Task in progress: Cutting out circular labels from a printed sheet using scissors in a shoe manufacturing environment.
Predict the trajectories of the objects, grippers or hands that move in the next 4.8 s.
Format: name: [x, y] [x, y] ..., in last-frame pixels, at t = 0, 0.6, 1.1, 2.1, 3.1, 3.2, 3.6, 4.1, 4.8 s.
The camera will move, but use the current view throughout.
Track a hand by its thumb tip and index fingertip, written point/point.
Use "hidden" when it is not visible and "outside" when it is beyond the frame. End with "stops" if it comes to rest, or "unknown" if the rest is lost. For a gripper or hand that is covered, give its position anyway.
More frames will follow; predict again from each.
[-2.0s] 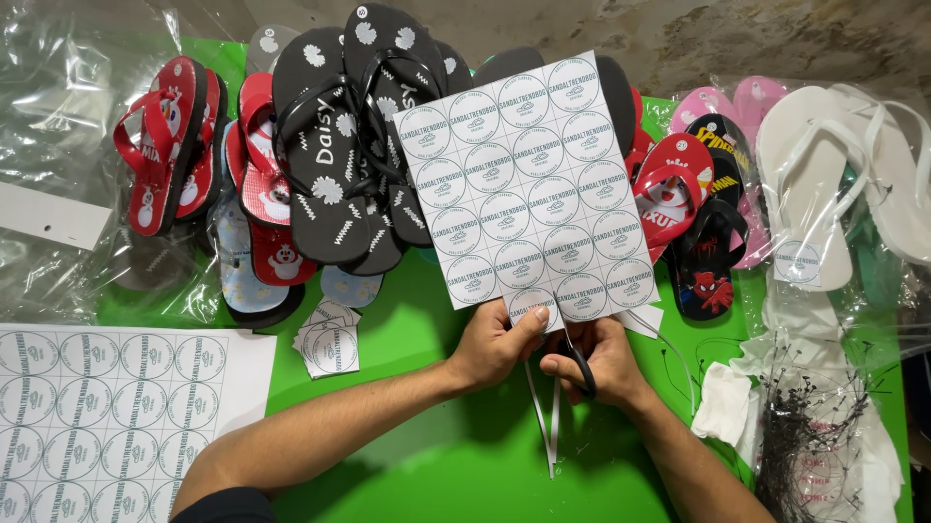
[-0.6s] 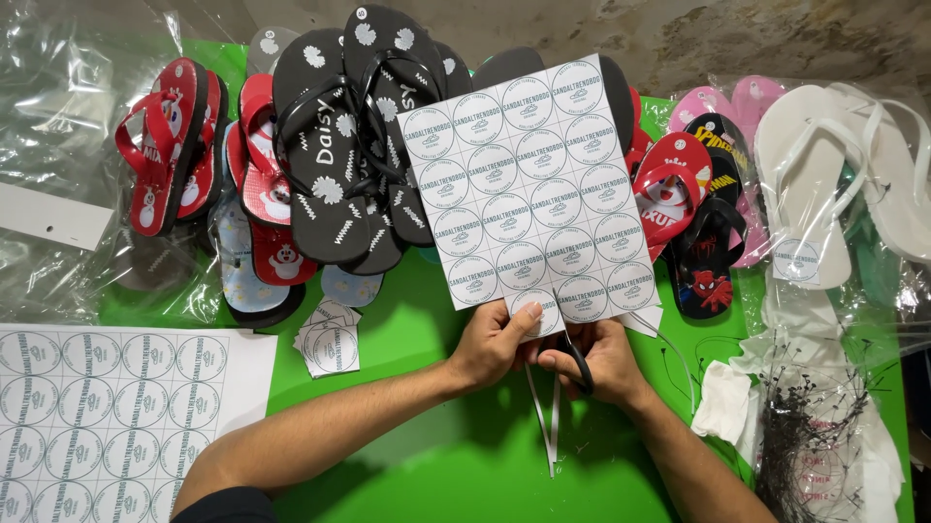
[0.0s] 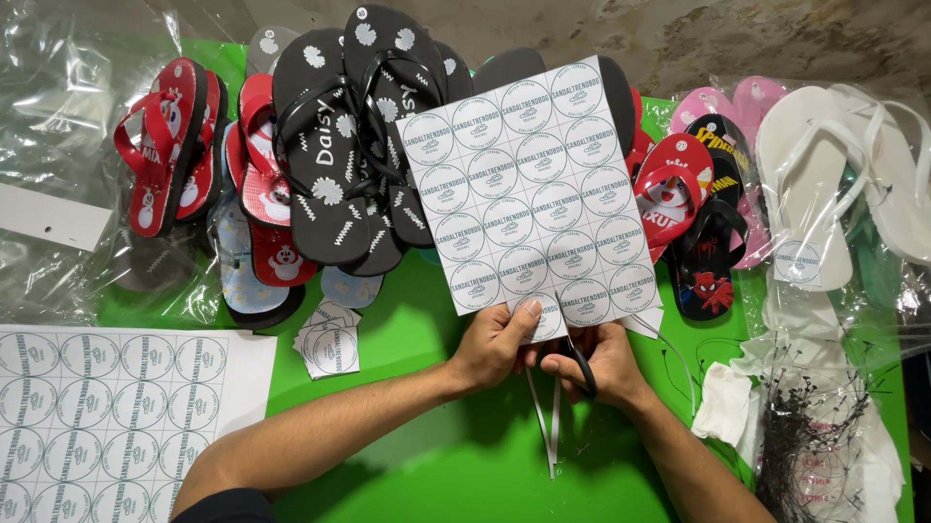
printed sheet of circular labels: [528, 196] [528, 196] [529, 197] [531, 199] [531, 198] [532, 198] [543, 201] [547, 205] [472, 191]
black-handled scissors: [573, 352] [572, 351] [573, 352] [576, 353] [574, 352] [574, 352] [605, 362] [621, 362] [602, 347]
left hand: [536, 304]/[536, 351] [536, 305]/[534, 353] [537, 305]/[535, 355] [540, 307]/[536, 357] [537, 307]/[534, 356] [538, 309]/[535, 354] [526, 321]/[532, 349] [487, 280]/[534, 309] [519, 283]/[543, 279]
right hand: [536, 363]/[553, 364] [536, 359]/[551, 358] [537, 359]/[552, 364] [538, 361]/[554, 360] [535, 356]/[550, 364] [536, 356]/[550, 363] [564, 366]/[560, 331] [590, 361]/[572, 307] [581, 366]/[569, 289]

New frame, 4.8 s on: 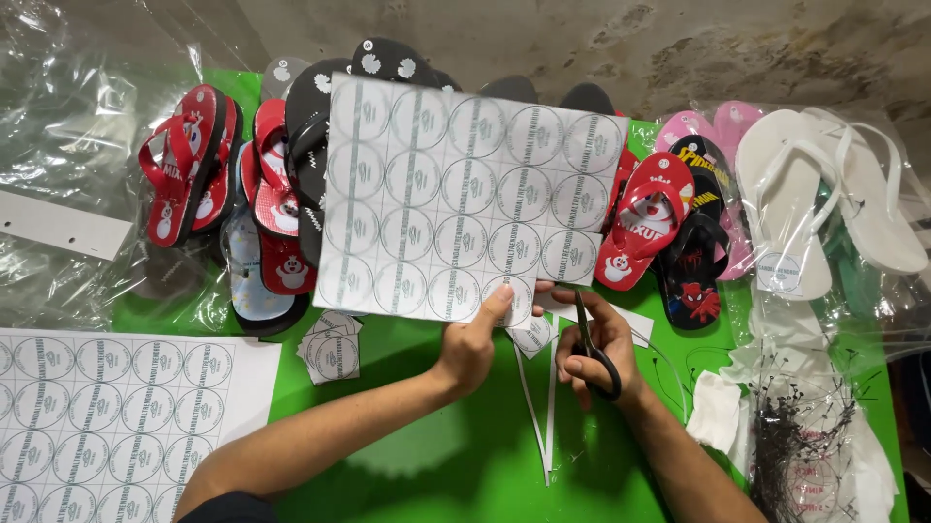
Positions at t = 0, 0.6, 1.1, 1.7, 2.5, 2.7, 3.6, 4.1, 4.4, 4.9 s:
printed sheet of circular labels: [465, 202] [459, 232] [468, 234] [482, 241] [490, 242] [496, 246] stops
black-handled scissors: [589, 349] [572, 341] [563, 346] [567, 349] [570, 355] [575, 356] stops
left hand: [509, 287]/[532, 284] [489, 299]/[533, 339] [497, 309]/[511, 349] [506, 318]/[510, 356] [512, 308]/[512, 349] [517, 309]/[513, 353] [521, 306]/[514, 356] stops
right hand: [569, 366]/[558, 295] [543, 350]/[545, 304] [533, 358]/[542, 314] [533, 355]/[542, 322] [538, 350]/[545, 316] [541, 344]/[549, 312] [548, 340]/[552, 309] stops

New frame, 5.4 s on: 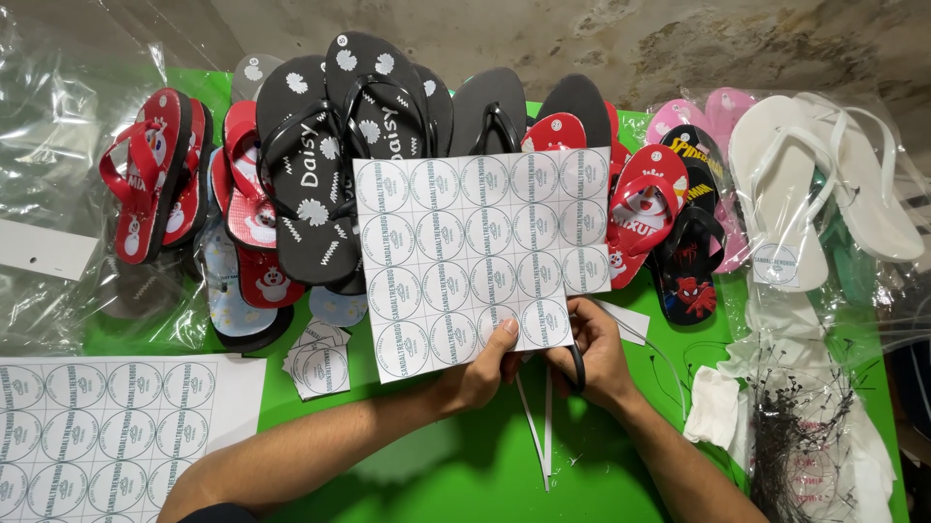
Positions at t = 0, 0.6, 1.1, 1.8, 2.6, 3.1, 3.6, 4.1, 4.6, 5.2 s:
left hand: [518, 317]/[510, 372] [521, 320]/[512, 375] [519, 320]/[510, 370] [517, 321]/[516, 359] [533, 324]/[536, 360] [521, 330]/[530, 362] [540, 317]/[543, 352] [530, 326]/[530, 360] [521, 329]/[524, 359] [539, 323]/[539, 364]

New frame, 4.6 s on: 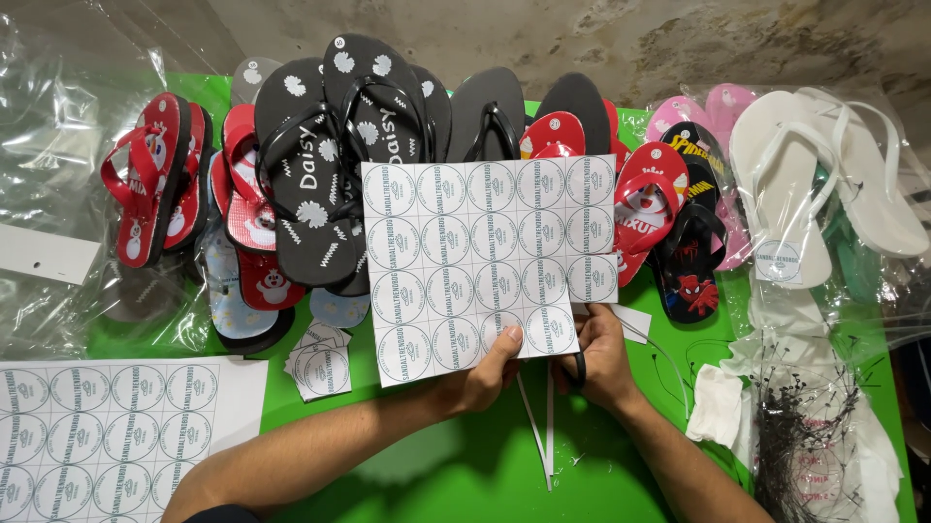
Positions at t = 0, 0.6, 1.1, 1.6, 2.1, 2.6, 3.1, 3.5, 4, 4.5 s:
left hand: [521, 328]/[524, 358] [538, 322]/[539, 364] [546, 324]/[542, 367] [538, 330]/[535, 365] [530, 331]/[549, 347] [522, 331]/[558, 322] [522, 333]/[561, 331] [527, 333]/[567, 342] [528, 334]/[570, 357] [526, 334]/[568, 348]
right hand: [539, 340]/[553, 308] [540, 343]/[553, 311] [542, 337]/[547, 302] [539, 339]/[548, 302] [534, 328]/[551, 351] [549, 348]/[547, 321] [536, 332]/[559, 362] [535, 335]/[555, 353] [535, 344]/[554, 348] [541, 336]/[553, 334]

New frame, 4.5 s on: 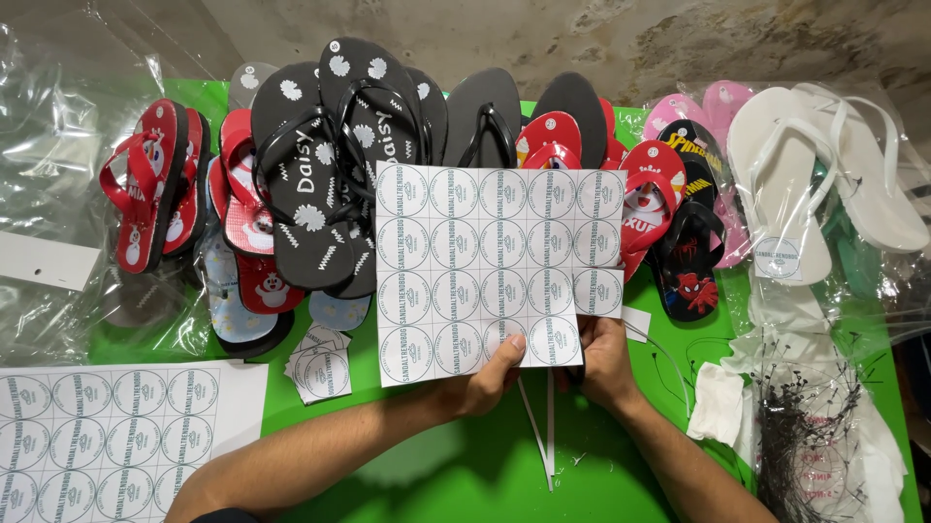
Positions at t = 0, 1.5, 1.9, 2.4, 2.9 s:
printed sheet of circular labels: [499, 272] [501, 272] [498, 270] [459, 269] [443, 265]
black-handled scissors: [580, 370] [584, 364] [583, 360] [583, 374] [572, 400]
left hand: [525, 334]/[568, 347] [525, 337]/[565, 344] [525, 336]/[567, 352] [514, 324]/[514, 368] [496, 332]/[498, 366]
right hand: [540, 335]/[552, 334] [529, 348]/[551, 351] [558, 356]/[569, 374] [536, 369]/[541, 358] [565, 430]/[547, 435]

